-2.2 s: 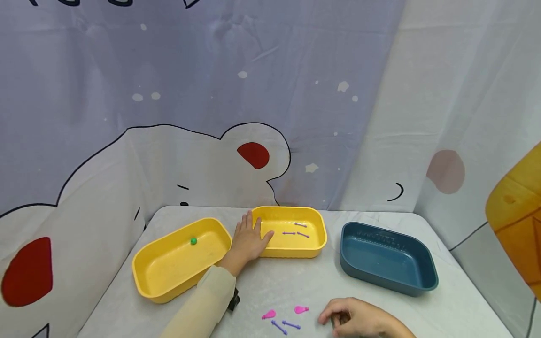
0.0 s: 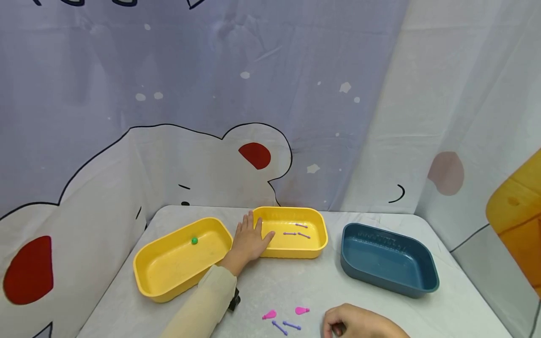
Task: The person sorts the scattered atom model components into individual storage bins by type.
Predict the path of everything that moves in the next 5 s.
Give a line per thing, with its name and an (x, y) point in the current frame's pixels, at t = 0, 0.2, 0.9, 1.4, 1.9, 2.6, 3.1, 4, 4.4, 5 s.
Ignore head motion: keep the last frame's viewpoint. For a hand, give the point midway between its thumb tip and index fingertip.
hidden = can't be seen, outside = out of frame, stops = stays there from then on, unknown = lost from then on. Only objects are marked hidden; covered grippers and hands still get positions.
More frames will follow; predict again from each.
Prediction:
purple bond stick: hidden hidden (322, 325) (319, 310) (316, 292) (310, 268) (308, 251) (305, 232) (304, 229) (302, 225)
right hand: outside outside (325, 320) (321, 303) (317, 288) (312, 267) (309, 251) (305, 233) (303, 229) (302, 222)

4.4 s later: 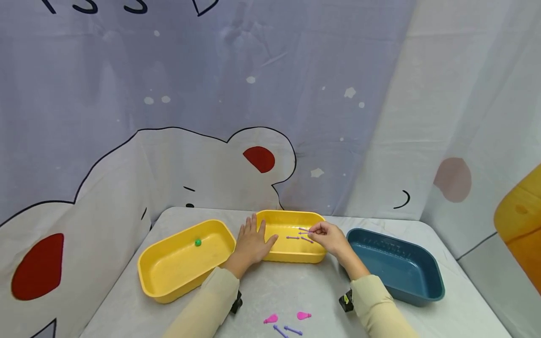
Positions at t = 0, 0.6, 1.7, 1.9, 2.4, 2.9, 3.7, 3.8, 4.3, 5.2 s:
right hand: (306, 233) (305, 225) (309, 239) (310, 246) (312, 259) (309, 277) (303, 303) (301, 308) (297, 327) (297, 332)

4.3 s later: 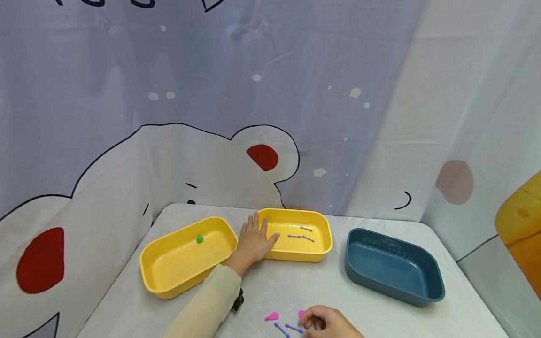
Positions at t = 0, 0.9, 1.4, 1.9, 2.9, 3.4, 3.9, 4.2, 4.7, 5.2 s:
purple bond stick: (294, 329) (294, 329) (294, 329) (299, 325) (308, 279) (307, 258) (308, 243) (309, 236) (308, 228) (307, 221)
right hand: (299, 324) (299, 329) (298, 328) (301, 322) (311, 280) (311, 260) (310, 244) (310, 236) (307, 228) (307, 221)

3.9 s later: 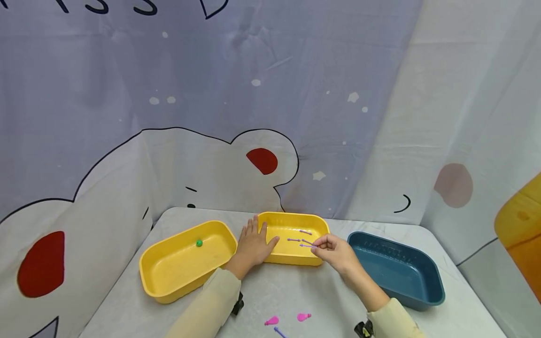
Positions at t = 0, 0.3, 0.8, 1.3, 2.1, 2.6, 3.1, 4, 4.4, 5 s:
purple bond stick: (308, 246) (309, 239) (308, 231) (307, 224) (308, 222) (306, 229) (305, 253) hidden hidden hidden
right hand: (310, 247) (310, 239) (307, 231) (306, 224) (307, 222) (307, 222) (309, 225) (301, 246) (300, 257) (297, 281)

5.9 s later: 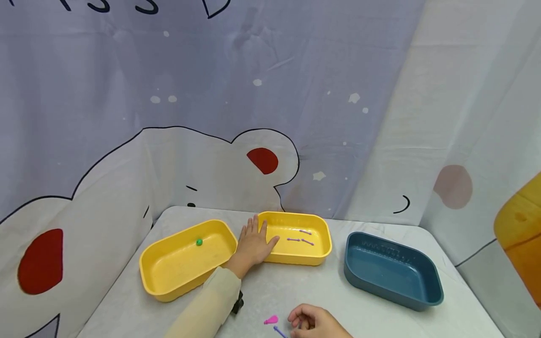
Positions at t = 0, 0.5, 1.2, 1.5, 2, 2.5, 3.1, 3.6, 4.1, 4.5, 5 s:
purple bond stick: (281, 332) (281, 332) (280, 332) (282, 331) (284, 333) (288, 319) (295, 291) (304, 263) (308, 243) (312, 233) (313, 221)
right hand: (287, 323) (288, 334) (282, 334) (283, 334) (287, 332) (291, 318) (297, 290) (306, 265) (309, 245) (311, 232) (313, 221)

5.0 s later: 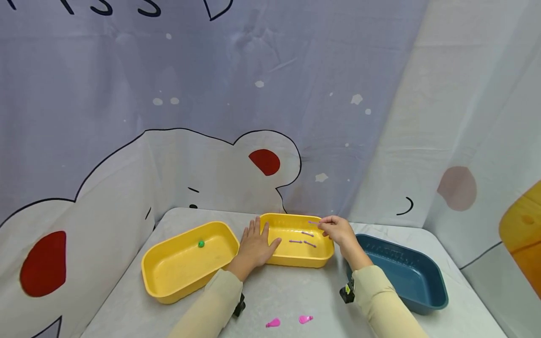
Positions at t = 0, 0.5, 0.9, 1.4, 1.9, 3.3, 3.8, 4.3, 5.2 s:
purple bond stick: (315, 223) (315, 222) (317, 249) (317, 249) hidden hidden hidden hidden hidden
right hand: (315, 223) (314, 222) (316, 221) (315, 222) (313, 225) (321, 252) (326, 263) (338, 277) (375, 279)

